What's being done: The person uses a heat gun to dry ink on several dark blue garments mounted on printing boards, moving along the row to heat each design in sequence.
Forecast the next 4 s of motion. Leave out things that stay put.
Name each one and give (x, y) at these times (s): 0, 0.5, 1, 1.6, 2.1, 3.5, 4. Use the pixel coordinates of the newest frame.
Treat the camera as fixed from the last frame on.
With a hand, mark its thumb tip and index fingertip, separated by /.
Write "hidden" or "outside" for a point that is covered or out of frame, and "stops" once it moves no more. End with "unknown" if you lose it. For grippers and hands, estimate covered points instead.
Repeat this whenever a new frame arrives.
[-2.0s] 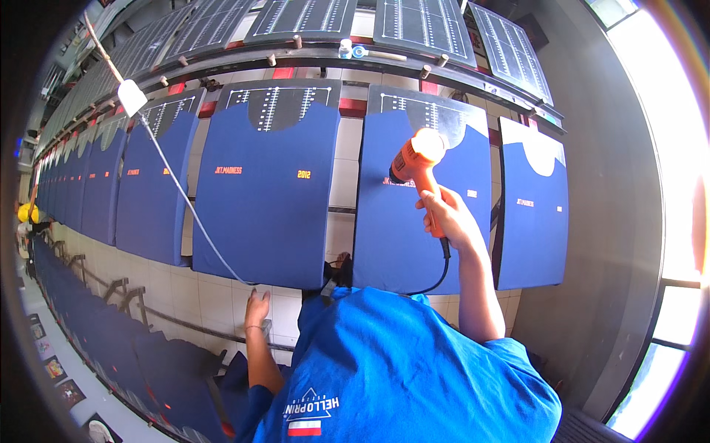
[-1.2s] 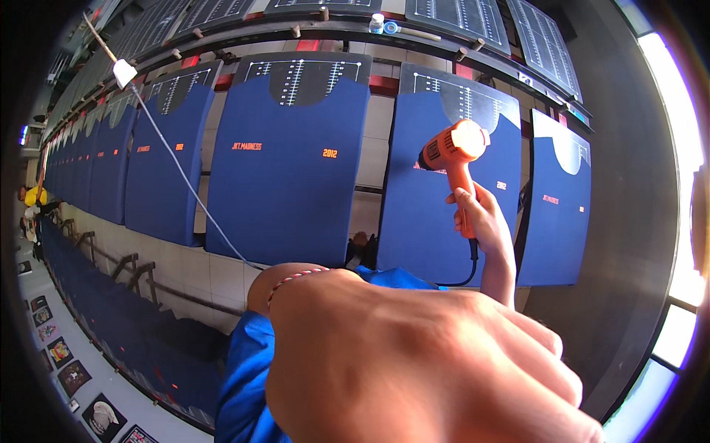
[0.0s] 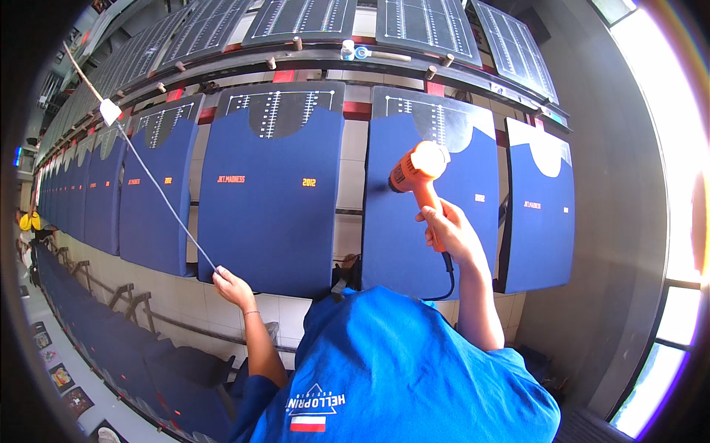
orange heat gun: (422, 176) (436, 181) (453, 183) (409, 199) (203, 206) (191, 165) (195, 164)
power cord with white plug: (158, 188) (165, 184) (159, 183) (132, 209) (113, 207) (92, 197) (92, 197)
left hand: (220, 267)/(220, 269) (220, 265)/(220, 269) (218, 264)/(217, 268) (178, 298)/(177, 297) (158, 275)/(156, 272) (214, 220)/(215, 209) (210, 245)/(216, 237)
right hand: (424, 208)/(421, 212) (440, 209)/(435, 211) (456, 211)/(449, 209) (404, 249)/(402, 233) (198, 256)/(218, 241) (192, 197)/(205, 205) (197, 193)/(211, 202)

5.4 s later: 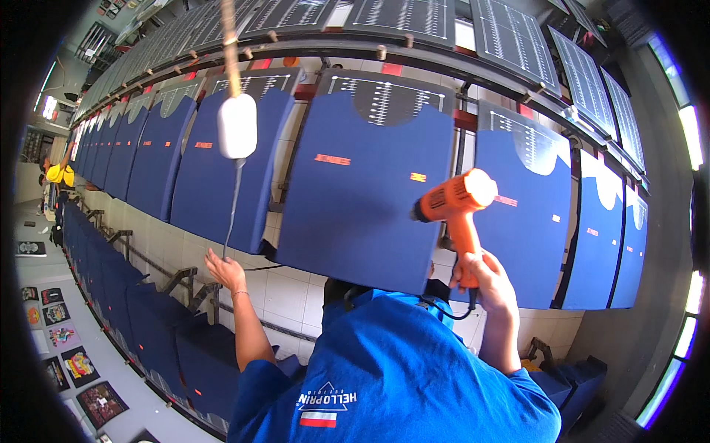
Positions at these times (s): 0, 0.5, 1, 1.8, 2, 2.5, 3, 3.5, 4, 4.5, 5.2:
orange heat gun: (458, 207) (315, 130) (308, 134) (307, 135) (310, 136) (323, 137) (339, 141) (341, 145) (196, 167) (160, 130) (170, 130)
power cord with white plug: (235, 195) (201, 159) (203, 163) (213, 160) (191, 164) (213, 171) (208, 161) (179, 180) (114, 155) (152, 150) (153, 158)
left hand: (225, 258)/(208, 249) (200, 225)/(190, 226) (197, 227)/(188, 228) (196, 227)/(188, 226) (196, 228)/(188, 227) (195, 228)/(188, 227) (196, 227)/(187, 225) (174, 237)/(164, 232) (121, 199)/(115, 193) (140, 203)/(135, 199) (138, 201)/(135, 200)
right hand: (469, 253)/(458, 253) (318, 168)/(327, 179) (310, 165)/(319, 176) (311, 166)/(321, 177) (314, 171)/(322, 181) (325, 174)/(332, 184) (342, 177)/(348, 186) (341, 182)/(343, 193) (187, 199)/(200, 201) (153, 155)/(163, 162) (163, 153)/(173, 159)

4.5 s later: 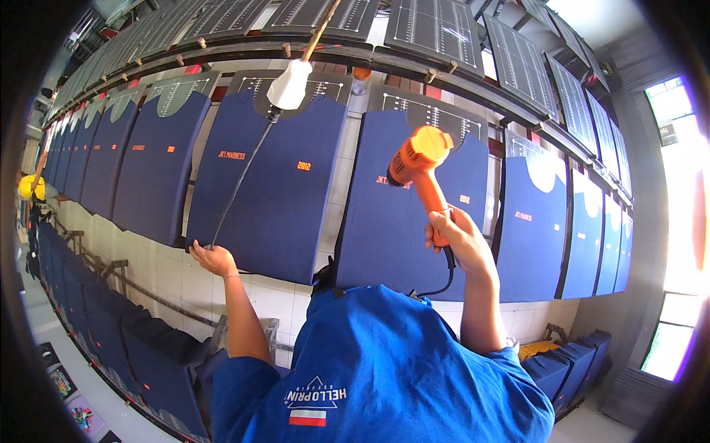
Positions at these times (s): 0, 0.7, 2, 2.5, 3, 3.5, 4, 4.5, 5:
orange heat gun: (422, 166) (407, 163) (417, 165) (430, 169) (441, 179) (229, 184) (195, 133) stops
power cord with white plug: (246, 168) (245, 183) (232, 176) (241, 180) (220, 187) (107, 170) (165, 161) (179, 184) (178, 179)
left hand: (207, 249)/(194, 242) (204, 247)/(194, 244) (204, 246)/(194, 244) (204, 246)/(193, 243) (191, 253)/(181, 246) (116, 231)/(109, 221) (128, 222)/(125, 219) stops
right hand: (436, 211)/(432, 219) (420, 203)/(418, 210) (427, 206)/(427, 215) (438, 208)/(436, 218) (446, 216)/(441, 227) (238, 221)/(243, 227) (192, 166)/(202, 175) stops

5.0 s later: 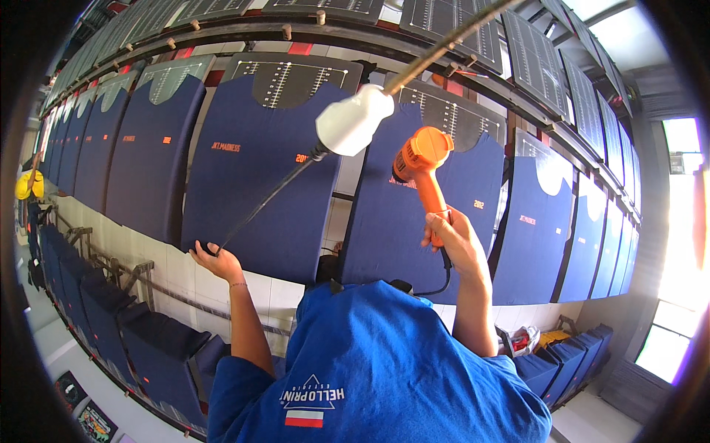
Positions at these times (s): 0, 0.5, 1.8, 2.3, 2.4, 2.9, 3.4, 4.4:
orange heat gun: (423, 166) (435, 174) (359, 191) (177, 139) (179, 126) (186, 127) (187, 125) (197, 128)
power cord with white plug: (280, 188) hidden (130, 197) (162, 161) (170, 152) (166, 151) stops
right hand: (429, 213)/(428, 221) (446, 216)/(443, 224) (365, 245)/(361, 241) (173, 184)/(188, 187) (174, 169)/(187, 175) (183, 164)/(193, 173) (185, 160)/(195, 170) (192, 167)/(203, 173)

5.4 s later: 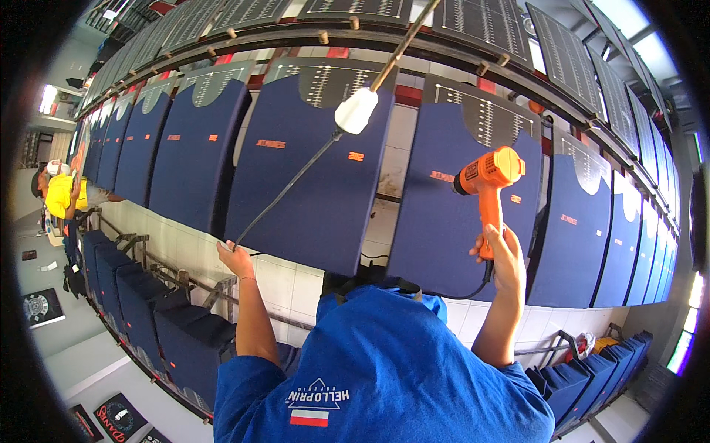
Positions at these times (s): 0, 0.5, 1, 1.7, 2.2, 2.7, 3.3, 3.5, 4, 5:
orange heat gun: (489, 182) (242, 168) (227, 121) (233, 121) (233, 123) (245, 123) (257, 123) (260, 125) (163, 157) (143, 127)
power cord with white plug: (297, 176) (171, 188) (229, 150) (228, 159) (240, 169) (230, 160) (234, 169) (226, 171) (131, 151) (171, 150)
left hand: (227, 240)/(217, 242) (170, 233)/(163, 231) (168, 209)/(166, 216) (168, 211)/(165, 219) (168, 210)/(166, 219) (167, 211)/(165, 218) (169, 211)/(165, 219) (164, 210)/(160, 216) (115, 193)/(114, 195) (127, 185)/(125, 187)
right hand: (487, 224)/(480, 227) (250, 206)/(262, 214) (225, 151)/(239, 158) (227, 155)/(238, 162) (227, 155)/(238, 163) (240, 157)/(249, 166) (252, 157)/(263, 166) (254, 158)/(263, 167) (155, 186)/(167, 187) (138, 145)/(144, 151)

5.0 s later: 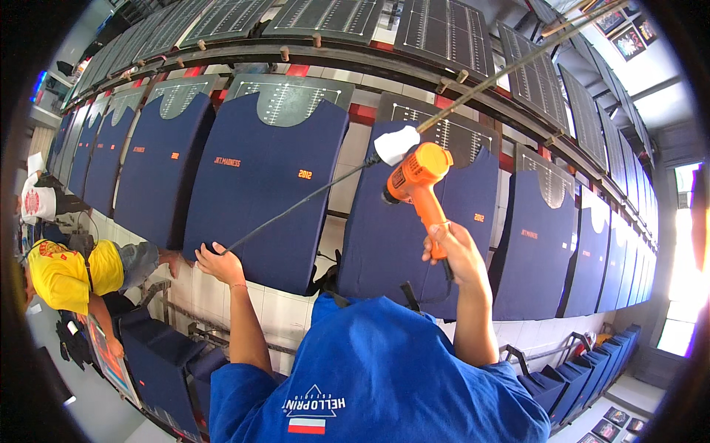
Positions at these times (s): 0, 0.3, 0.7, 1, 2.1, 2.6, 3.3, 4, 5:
orange heat gun: (419, 184) (414, 181) (415, 181) (417, 181) (446, 191) (331, 208) (192, 143) (194, 147) (199, 141)
power cord with white plug: (311, 195) (284, 171) (302, 198) (304, 199) (304, 192) (247, 212) (200, 169) (203, 188) (202, 181)
left hand: (214, 245)/(203, 246) (208, 248)/(196, 252) (208, 249)/(196, 255) (209, 248)/(196, 255) (211, 248)/(197, 254) (166, 249)/(158, 252) (136, 215)/(131, 220) (132, 227)/(133, 230) (137, 227)/(141, 232)

